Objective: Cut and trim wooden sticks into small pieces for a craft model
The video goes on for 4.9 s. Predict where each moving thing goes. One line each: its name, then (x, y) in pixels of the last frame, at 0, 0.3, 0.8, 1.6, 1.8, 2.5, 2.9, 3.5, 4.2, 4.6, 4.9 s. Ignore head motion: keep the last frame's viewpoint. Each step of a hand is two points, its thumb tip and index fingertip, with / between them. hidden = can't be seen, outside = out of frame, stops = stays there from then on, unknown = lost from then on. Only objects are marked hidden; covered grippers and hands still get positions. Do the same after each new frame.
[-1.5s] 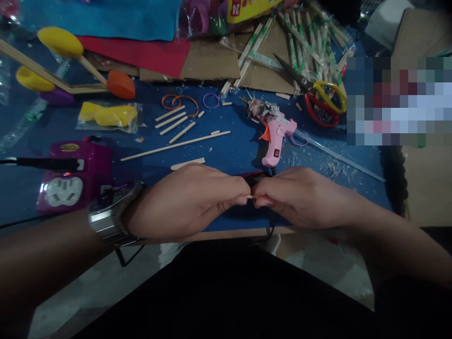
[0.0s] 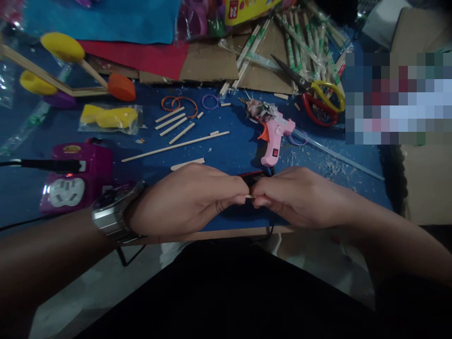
thin wooden stick: (250, 196) (252, 200) (251, 192) (251, 189) (249, 188) (261, 172) (254, 183) (253, 181) (250, 168) (251, 149) (253, 145)
short wooden stick piece: hidden hidden hidden hidden hidden (247, 184) (245, 182) (244, 180) (219, 141) (210, 133) (206, 129)
left hand: (246, 196)/(238, 208) (245, 198)/(239, 210) (239, 190)/(239, 201) (250, 188)/(231, 207) (247, 186)/(228, 207) (245, 186)/(240, 196) (245, 185)/(240, 193) (246, 182)/(240, 191) (219, 143)/(227, 159) (214, 129)/(226, 129) (212, 125)/(218, 104)
right hand: (255, 207)/(259, 212) (257, 208)/(260, 215) (251, 197)/(257, 204) (256, 194)/(254, 197) (255, 194)/(254, 194) (265, 180)/(255, 182) (261, 184)/(247, 183) (259, 185)/(245, 182) (264, 168)/(238, 156) (261, 155)/(243, 141) (260, 153)/(246, 140)

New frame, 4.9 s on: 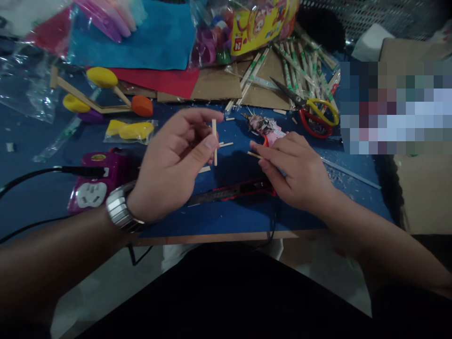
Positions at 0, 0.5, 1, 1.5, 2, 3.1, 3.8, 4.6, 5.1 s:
thin wooden stick: (254, 155) (236, 176) (224, 177) (227, 175) (232, 177) (229, 170) (232, 179) (214, 160) (198, 144)
short wooden stick piece: (215, 142) (175, 119) (188, 133) (194, 138) (197, 142) hidden hidden (182, 139) (182, 139)
scissors with red and yellow handles: (305, 106) (305, 106) (305, 106) (305, 106) (305, 106) (305, 106) (305, 106) (306, 104) (305, 92)
left hand: (220, 140)/(225, 122) (172, 121)/(195, 98) (194, 147)/(199, 132) (193, 147)/(192, 138) (191, 144)/(195, 137) (203, 155)/(211, 153) (230, 185)/(230, 185) (221, 169)/(238, 179) (201, 147)/(224, 162)
right hand: (260, 162)/(248, 151) (248, 173)/(232, 171) (238, 173)/(224, 170) (240, 175)/(229, 171) (239, 178)/(234, 166) (245, 168)/(236, 163) (240, 180)/(231, 176) (308, 113)/(301, 102) (311, 113)/(312, 84)

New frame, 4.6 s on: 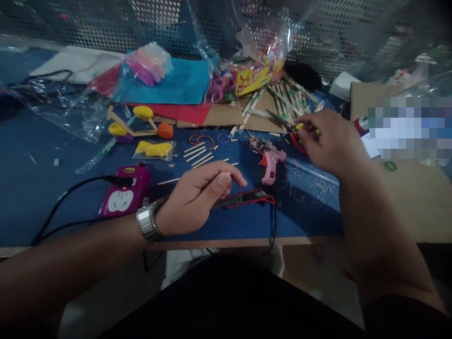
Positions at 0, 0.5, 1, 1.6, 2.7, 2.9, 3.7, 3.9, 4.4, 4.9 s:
thin wooden stick: (224, 171) (214, 159) (214, 161) (215, 164) (217, 166) stops
scissors with red and yellow handles: (294, 129) (293, 120) (283, 137) (265, 169) (263, 174) stops
left hand: (231, 177)/(243, 186) (216, 161)/(231, 173) (216, 161)/(231, 177) (217, 162)/(232, 179) (218, 168)/(236, 180) (218, 167)/(236, 179) (219, 167)/(237, 180) (218, 168)/(236, 180) (219, 168)/(235, 182) (223, 166)/(235, 183)
right hand: (296, 136)/(290, 128) (299, 136)/(298, 115) unknown

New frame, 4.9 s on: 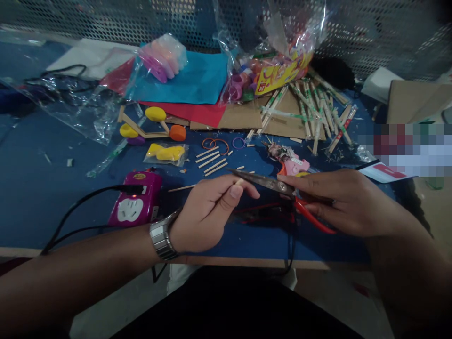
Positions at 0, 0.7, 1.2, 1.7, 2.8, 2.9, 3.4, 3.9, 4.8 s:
scissors with red and yellow handles: (287, 189) (292, 192) (294, 194) (295, 194) (293, 191) (289, 191) (298, 188) (295, 190) (293, 188)
left hand: (244, 183)/(255, 200) (242, 183)/(244, 212) (243, 187)/(257, 200) (244, 187)/(259, 201) (245, 182)/(255, 200) (246, 183)/(254, 200) (244, 179)/(255, 188) (246, 179)/(249, 192) (241, 176)/(237, 200)
right hand: (302, 205)/(278, 179) (306, 207)/(281, 179) (308, 211)/(281, 181) (308, 211)/(284, 180) (309, 207)/(285, 179) (307, 206)/(283, 179) (311, 205)/(286, 175) (307, 207)/(283, 178) (307, 204)/(285, 174)

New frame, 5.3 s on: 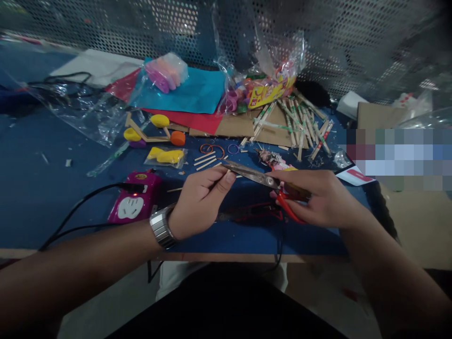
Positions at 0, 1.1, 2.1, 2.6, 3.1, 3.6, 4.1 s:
scissors with red and yellow handles: (274, 183) (269, 203) (270, 204) (270, 204) (270, 201) (273, 199) (273, 198)
left hand: (238, 170)/(230, 194) (245, 200)/(243, 214) (246, 200)/(248, 214) (247, 203)/(246, 214) (249, 200)/(254, 207) (246, 191)/(245, 205) (248, 193)/(246, 207)
right hand: (281, 197)/(266, 175) (275, 220)/(261, 189) (275, 221)/(261, 191) (273, 220)/(262, 191) (274, 215)/(263, 190) (275, 213)/(265, 186) (276, 212)/(265, 187)

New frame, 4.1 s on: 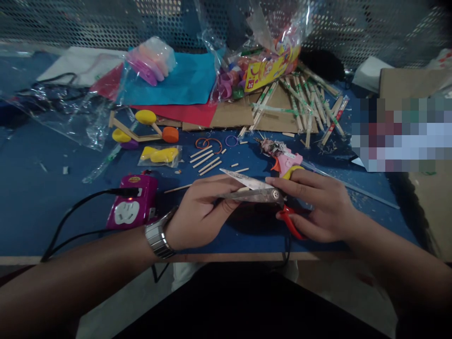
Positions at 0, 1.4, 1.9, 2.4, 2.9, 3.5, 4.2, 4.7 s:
scissors with red and yellow handles: (276, 195) (279, 193) (277, 195) (277, 195) (284, 185) (281, 191) (279, 194) (283, 190)
left hand: (246, 193)/(245, 207) (244, 189)/(245, 205) (239, 193)/(250, 199) (241, 194)/(259, 195) (238, 186)/(249, 197) (236, 193)/(254, 202) (235, 192)/(231, 216) (237, 186)/(245, 187)
right hand: (281, 210)/(266, 183) (284, 208)/(268, 181) (282, 209)/(267, 182) (284, 209)/(268, 184) (288, 200)/(273, 174) (289, 204)/(268, 180) (289, 207)/(266, 182) (291, 208)/(271, 179)

